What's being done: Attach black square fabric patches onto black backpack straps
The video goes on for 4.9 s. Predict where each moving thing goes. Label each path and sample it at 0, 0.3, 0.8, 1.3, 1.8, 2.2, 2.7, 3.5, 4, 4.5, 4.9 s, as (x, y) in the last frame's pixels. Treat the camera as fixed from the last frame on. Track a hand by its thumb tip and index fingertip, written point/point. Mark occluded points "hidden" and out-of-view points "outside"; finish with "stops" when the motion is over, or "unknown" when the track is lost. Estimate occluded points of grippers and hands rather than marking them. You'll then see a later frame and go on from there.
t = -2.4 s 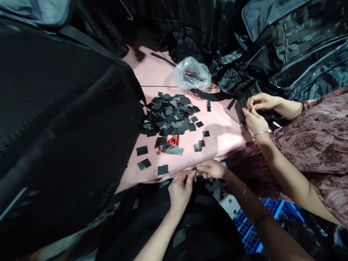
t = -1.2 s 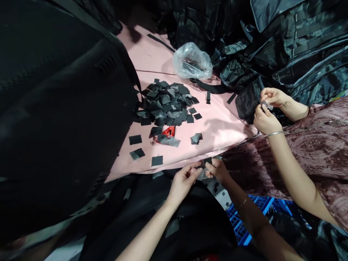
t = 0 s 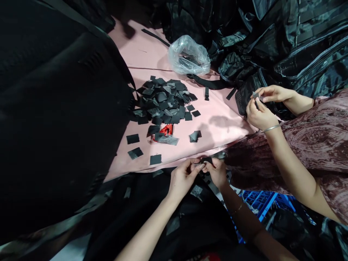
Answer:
black square fabric patch: (207, 160) (219, 155) hidden hidden hidden hidden hidden hidden hidden hidden hidden
black square fabric patch: hidden hidden (200, 159) (201, 165) (197, 164) (190, 162) (178, 160) (190, 165) (196, 167) (210, 159) (207, 166)
left hand: (200, 165)/(197, 164) (195, 153)/(193, 159) (199, 156)/(200, 156) (198, 162)/(194, 169) (195, 165)/(192, 166) (187, 164)/(187, 166) (176, 161)/(172, 167) (187, 165)/(185, 171) (193, 168)/(192, 172) (188, 167)/(183, 174) (193, 169)/(188, 175)
right hand: (205, 162)/(203, 166) (215, 156)/(212, 155) (203, 164)/(204, 170) (213, 164)/(217, 174) (214, 173)/(214, 175) (196, 174)/(198, 172) (202, 135)/(202, 137) (207, 159)/(206, 157) (197, 170)/(198, 169) (212, 158)/(216, 166) (199, 168)/(200, 167)

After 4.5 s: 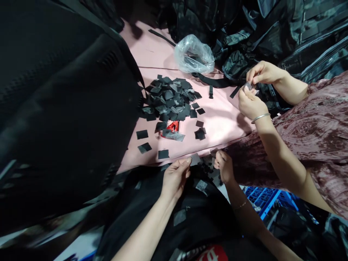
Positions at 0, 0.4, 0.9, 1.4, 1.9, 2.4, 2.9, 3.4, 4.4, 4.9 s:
black square fabric patch: (214, 154) (210, 161) (210, 153) (199, 154) (199, 153) (194, 153) (198, 153) (201, 153) hidden hidden
left hand: (193, 161)/(188, 168) (197, 163)/(192, 169) (190, 163)/(189, 162) (197, 162)/(195, 160) (196, 165)/(195, 164) (180, 160)/(180, 167) (194, 166)/(192, 162) (198, 167)/(195, 162) (146, 180)/(143, 188) (141, 195)/(142, 187)
right hand: (216, 153)/(219, 161) (203, 162)/(204, 162) (210, 147)/(210, 156) (201, 151)/(198, 157) (199, 154)/(197, 157) (195, 152)/(194, 158) (197, 151)/(195, 153) (201, 148)/(198, 150) (246, 102)/(244, 98) unknown

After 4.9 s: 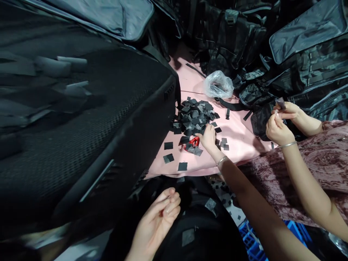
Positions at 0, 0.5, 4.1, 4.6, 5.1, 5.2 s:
left hand: (173, 203)/(170, 195) (172, 197)/(172, 193) (134, 212)/(131, 207) (158, 207)/(159, 202) (170, 206)/(178, 200) (173, 203)/(182, 197)

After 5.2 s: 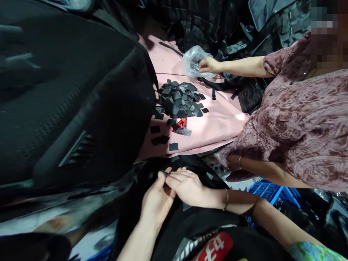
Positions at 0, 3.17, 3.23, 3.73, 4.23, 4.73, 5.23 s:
bunch of black fabric patches: hidden hidden hidden hidden hidden (154, 148) (151, 157)

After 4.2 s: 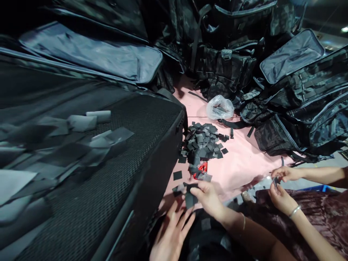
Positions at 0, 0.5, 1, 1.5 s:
bunch of black fabric patches: hidden (184, 203) (181, 215) (181, 218)
left hand: (173, 214)/(178, 203) (187, 209)/(181, 209) (180, 213)/(175, 216) (180, 215)/(173, 218)

